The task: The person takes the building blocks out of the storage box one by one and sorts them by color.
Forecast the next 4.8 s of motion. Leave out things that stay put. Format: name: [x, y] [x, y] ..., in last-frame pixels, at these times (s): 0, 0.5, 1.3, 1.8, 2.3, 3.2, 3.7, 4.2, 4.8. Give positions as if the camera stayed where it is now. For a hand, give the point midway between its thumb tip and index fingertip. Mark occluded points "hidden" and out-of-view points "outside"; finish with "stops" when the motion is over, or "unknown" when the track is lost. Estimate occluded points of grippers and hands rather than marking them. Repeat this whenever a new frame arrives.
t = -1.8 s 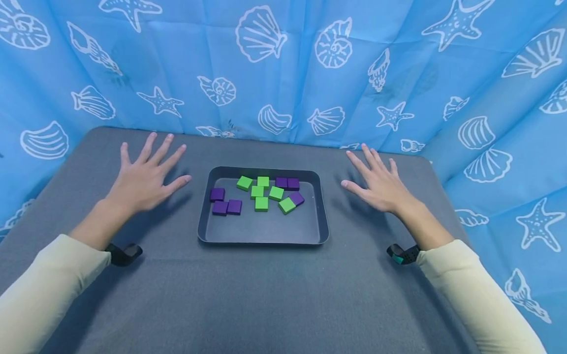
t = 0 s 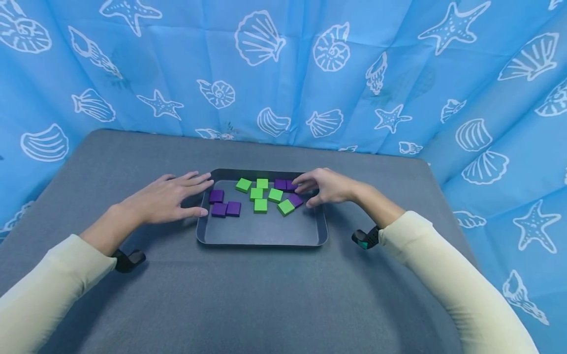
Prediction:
purple block: [296, 201] [296, 201] [295, 201] [298, 195] [322, 177] [337, 187] stops
right hand: [305, 196] [302, 196] [300, 196] [306, 191] [331, 176] [346, 186] [346, 187] [339, 184] [304, 195]

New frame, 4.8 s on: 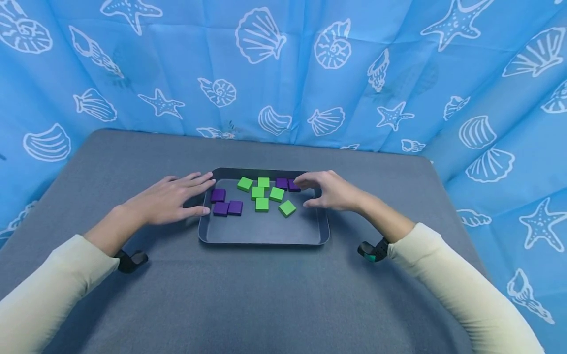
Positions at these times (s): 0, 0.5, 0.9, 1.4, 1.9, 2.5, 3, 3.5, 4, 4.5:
green block: [287, 208] [287, 208] [287, 208] [287, 208] [287, 208] [307, 191] [335, 197] [344, 214] stops
right hand: [305, 194] [295, 208] [295, 207] [294, 207] [294, 206] [315, 190] [343, 197] [352, 214] [352, 214] [340, 193]

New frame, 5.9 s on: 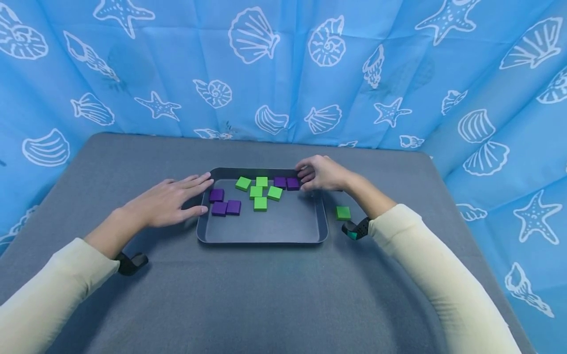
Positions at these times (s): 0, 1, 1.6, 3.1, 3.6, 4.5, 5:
purple block: [292, 183] [286, 185] [284, 186] [353, 183] stops
right hand: [304, 180] [294, 184] [291, 185] [360, 181] [363, 186] [313, 181] [290, 195]

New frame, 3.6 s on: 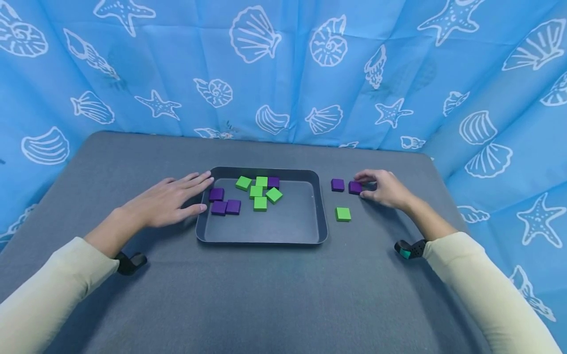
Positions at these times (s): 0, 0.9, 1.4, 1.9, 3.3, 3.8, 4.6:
green block: [274, 195] [274, 195] [274, 195] [271, 196] [309, 187] [350, 197] [362, 214]
right hand: [363, 187] [314, 182] [290, 196] [281, 198] [317, 186] [359, 195] [371, 214]

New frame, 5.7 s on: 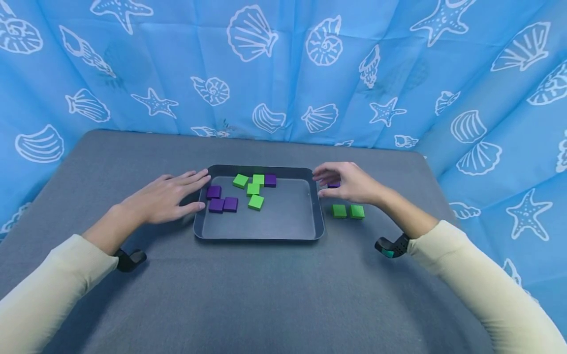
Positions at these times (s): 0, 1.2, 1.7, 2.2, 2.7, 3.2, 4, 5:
green block: [255, 203] [255, 203] [256, 202] [265, 200] [305, 184] [348, 191] [375, 207] [376, 210]
right hand: [321, 185] [266, 202] [261, 201] [272, 195] [313, 181] [358, 189] [384, 205] [381, 193]

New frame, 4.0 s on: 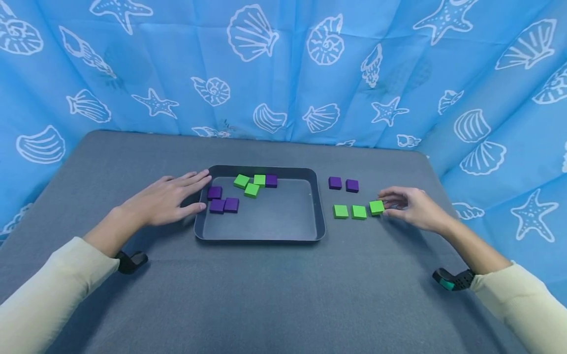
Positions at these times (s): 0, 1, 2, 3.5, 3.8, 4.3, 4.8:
right hand: [386, 206] [383, 194] [297, 181] [276, 183] [273, 183] [270, 182] [283, 184]

